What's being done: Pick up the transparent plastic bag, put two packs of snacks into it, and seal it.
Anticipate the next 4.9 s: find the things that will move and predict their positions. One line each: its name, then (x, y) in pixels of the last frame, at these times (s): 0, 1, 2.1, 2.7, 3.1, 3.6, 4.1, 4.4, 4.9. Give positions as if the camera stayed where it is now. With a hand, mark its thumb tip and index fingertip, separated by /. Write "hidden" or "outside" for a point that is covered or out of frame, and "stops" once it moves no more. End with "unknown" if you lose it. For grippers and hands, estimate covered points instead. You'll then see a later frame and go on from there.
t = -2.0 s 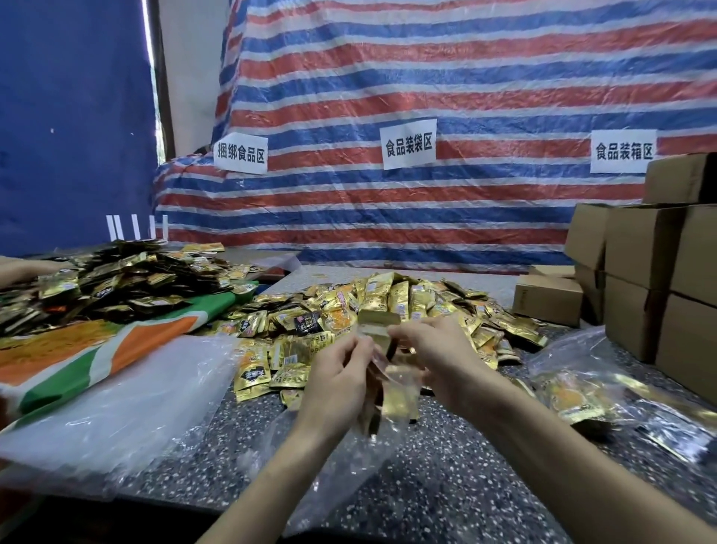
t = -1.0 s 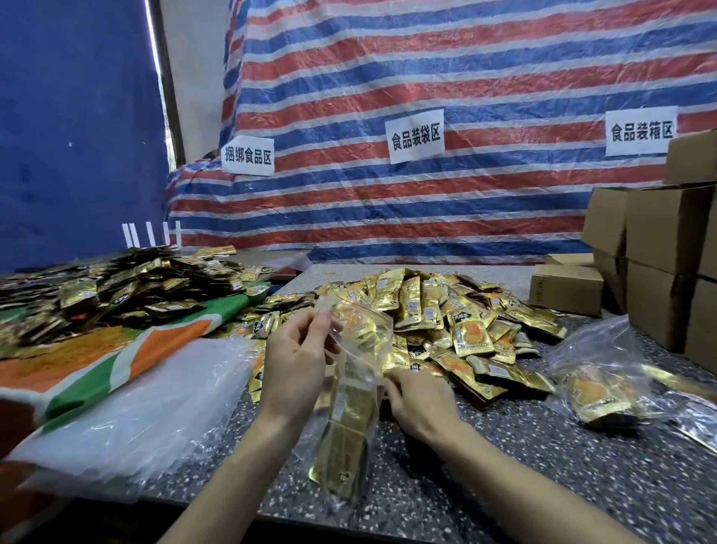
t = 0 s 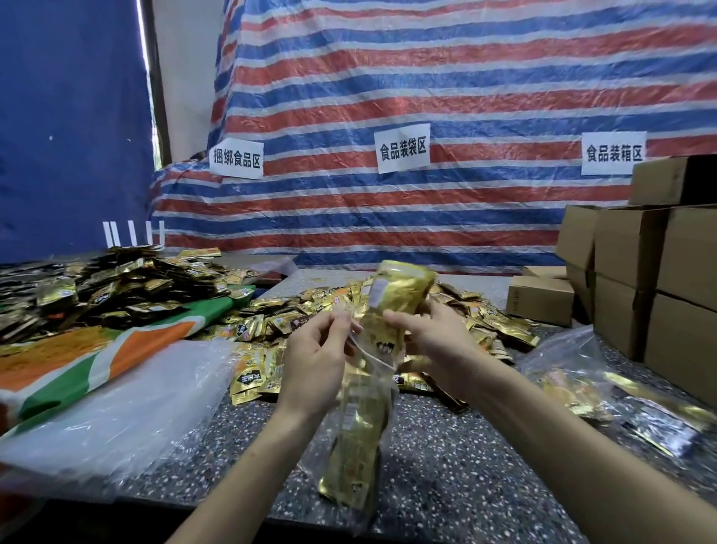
transparent zip bag with red seal line: (353, 426) (376, 379) (374, 383) (395, 379) (402, 375) (407, 384) (390, 390) (393, 385) (396, 385)
gold snack pack bundle: (353, 451) (390, 416) (388, 427) (418, 423) (426, 411) (435, 421) (419, 425) (417, 424) (414, 429)
gold snack pack bundle: (392, 308) (374, 405) (378, 408) (417, 401) (422, 389) (427, 401) (408, 405) (419, 402) (417, 408)
left hand: (346, 309)/(362, 336) (329, 315)/(330, 290) (331, 297)/(335, 292) (340, 302)/(346, 302) (338, 297)/(341, 301) (362, 298)/(365, 305) (362, 297)/(367, 304) (365, 288)/(367, 296) (369, 292)/(373, 310)
right hand: (379, 317)/(383, 312) (398, 314)/(392, 300) (397, 352)/(404, 360) (471, 313)/(459, 311) (470, 297)/(471, 279) (384, 310)/(380, 284) (371, 303)/(367, 304) (373, 292)/(372, 301) (365, 296)/(369, 303)

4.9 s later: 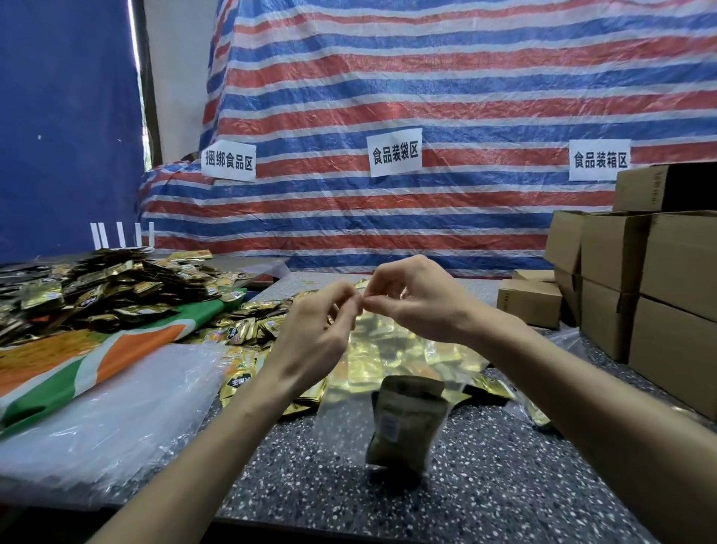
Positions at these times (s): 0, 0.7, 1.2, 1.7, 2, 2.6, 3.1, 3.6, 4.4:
transparent zip bag with red seal line: (387, 387) (390, 384) (394, 387) (404, 387) (429, 378) (553, 345) (569, 363) stops
gold snack pack bundle: (404, 431) (407, 431) (409, 430) (416, 429) (423, 423) (551, 356) (571, 377) stops
gold snack pack bundle: (408, 409) (406, 408) (401, 408) (400, 406) (410, 402) (543, 343) hidden hidden hidden
left hand: (360, 295)/(365, 313) (355, 297)/(364, 315) (343, 298)/(354, 316) (345, 299)/(357, 315) (366, 293)/(380, 307) (405, 356)/(410, 346) (408, 369)/(414, 361) (276, 411)/(276, 397) (169, 367)/(153, 389)
right hand: (357, 299)/(361, 306) (407, 317)/(410, 324) (449, 332)/(452, 338) (471, 341)/(474, 344) (407, 454)/(397, 388) (542, 353)/(556, 358) (505, 345)/(516, 328) (409, 413)/(410, 411) (410, 416)/(411, 417)

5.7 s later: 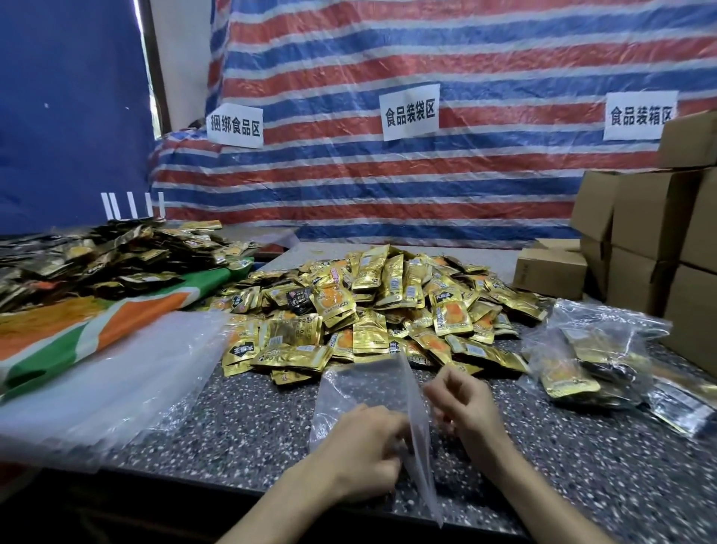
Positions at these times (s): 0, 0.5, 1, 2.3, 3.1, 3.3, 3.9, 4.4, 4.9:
transparent zip bag: (381, 415) (393, 410) (383, 371) (397, 392) (404, 358) (402, 360) (403, 367) (400, 371) (392, 384)
gold and orange snack pack bundle: (487, 354) (487, 354) (487, 354) (441, 313) (400, 385) (398, 391) (390, 400) (387, 406) (367, 421)
gold and orange snack pack bundle: (437, 349) (437, 349) (437, 349) (437, 349) (437, 349) (437, 349) (458, 357) (504, 314) (459, 256)
left hand: (403, 447)/(425, 440) (379, 392)/(373, 422) (371, 338)/(373, 358) (389, 301)/(390, 338) (359, 279)/(365, 290) (354, 273)/(363, 288) (361, 280)/(367, 295) (355, 279)/(358, 295) (363, 281)/(369, 294)
right hand: (419, 392)/(431, 402) (439, 387)/(445, 408) (496, 372)/(485, 325) (431, 334)/(440, 313) (431, 266)/(435, 249) (448, 246)/(443, 253) (444, 369)/(451, 347) (535, 316)/(514, 323) (485, 243)/(474, 259)

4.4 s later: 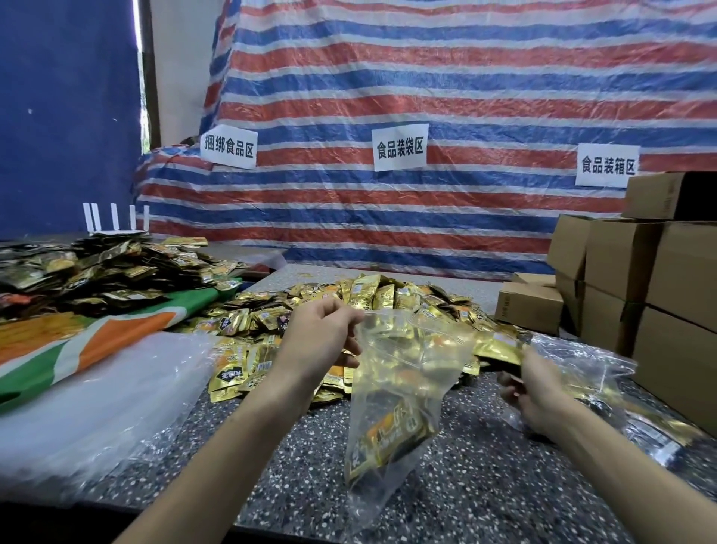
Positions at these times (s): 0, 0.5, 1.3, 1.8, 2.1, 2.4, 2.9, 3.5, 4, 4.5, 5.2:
transparent zip bag: (398, 404) (390, 417) (375, 417) (373, 420) (368, 418) (389, 383) (395, 389) (407, 389) (398, 378) (409, 412) (402, 404)
gold and orange snack pack bundle: (389, 441) (368, 454) (365, 454) (368, 451) (361, 446) (381, 418) (389, 421) (407, 417) (392, 410) (405, 444) (394, 417)
gold and orange snack pack bundle: (493, 349) (466, 300) (410, 349) (382, 365) (357, 425) (384, 407) (398, 412) (435, 421) (444, 431) (446, 464) (428, 444)
left hand: (356, 310)/(360, 327) (363, 314)/(370, 327) (365, 300)/(371, 316) (357, 295)/(360, 315) (349, 293)/(351, 317) (316, 308)/(330, 284) (347, 356)/(376, 359) (380, 335)/(376, 333) (338, 307)/(353, 289) (346, 317)/(348, 319) (365, 309)/(371, 299)
right hand: (519, 351)/(500, 357) (479, 282)/(469, 297) (410, 355)/(415, 327) (375, 320)/(396, 328) (427, 331)/(393, 307) (417, 320)/(378, 313) (432, 323)/(398, 328) (465, 400)/(470, 400) (472, 331)/(459, 324) (477, 331)/(465, 323) (374, 321)/(374, 291)

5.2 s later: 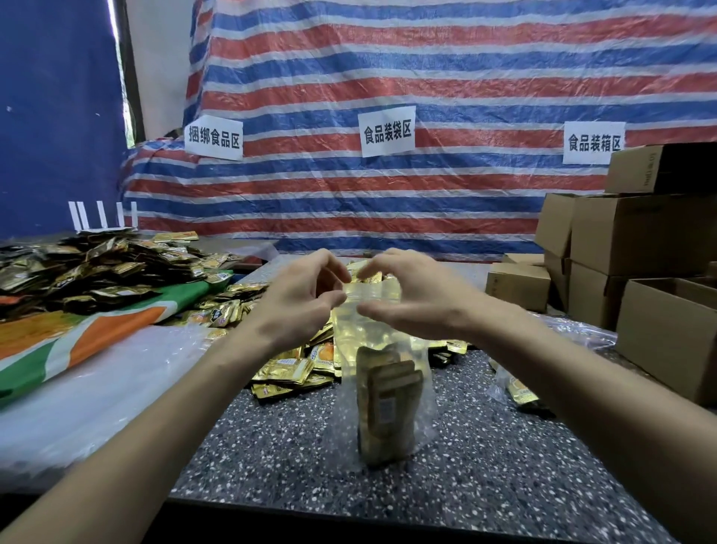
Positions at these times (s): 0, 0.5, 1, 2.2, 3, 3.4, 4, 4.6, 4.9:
gold and orange snack pack bundle: (393, 412) (388, 414) (388, 414) (379, 418) stops
left hand: (345, 292)/(350, 282) (337, 295)/(337, 285) (338, 297)/(336, 308) (350, 300)/(349, 307) (349, 310)/(350, 311) (339, 308)/(342, 313) (356, 302)/(353, 281) (403, 302)/(404, 305) (405, 299)/(402, 302)
right hand: (353, 302)/(354, 274) (337, 299)/(337, 301) (345, 299)/(348, 303) (361, 308)/(362, 310) (402, 306)/(404, 309) (423, 315)/(419, 310) (429, 313)/(429, 313) (425, 302)/(427, 303) (412, 303)/(412, 306)

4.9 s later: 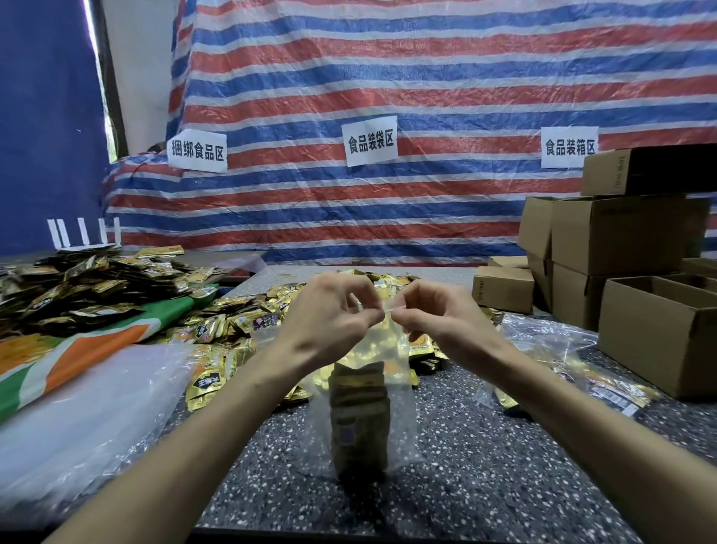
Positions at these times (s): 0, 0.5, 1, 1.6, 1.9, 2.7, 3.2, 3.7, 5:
transparent zip bag: (358, 393) (360, 396) (358, 398) (357, 398) (359, 397) (359, 400) (359, 403) (367, 400) (384, 390)
gold and orange snack pack bundle: (357, 404) (359, 407) (357, 409) (356, 409) (357, 408) (357, 409) (355, 410) (364, 409) (381, 405)
gold and orange snack pack bundle: (361, 430) (362, 429) (361, 434) (363, 433) (365, 434) (369, 436) (367, 438) (374, 437) (383, 431)
left hand: (384, 310)/(382, 313) (375, 315)/(368, 318) (357, 324)/(357, 325) (345, 325)/(345, 330) (331, 330)/(329, 331) (336, 325)/(337, 328) (332, 317)/(338, 336) (333, 312)/(337, 328) (337, 303)/(348, 318)
right hand: (393, 314)/(392, 317) (371, 316)/(372, 312) (371, 321)/(370, 315) (355, 325)/(359, 324) (370, 320)/(370, 327) (346, 321)/(356, 328) (329, 322)/(343, 326) (350, 314)/(349, 320) (469, 336)/(481, 344)

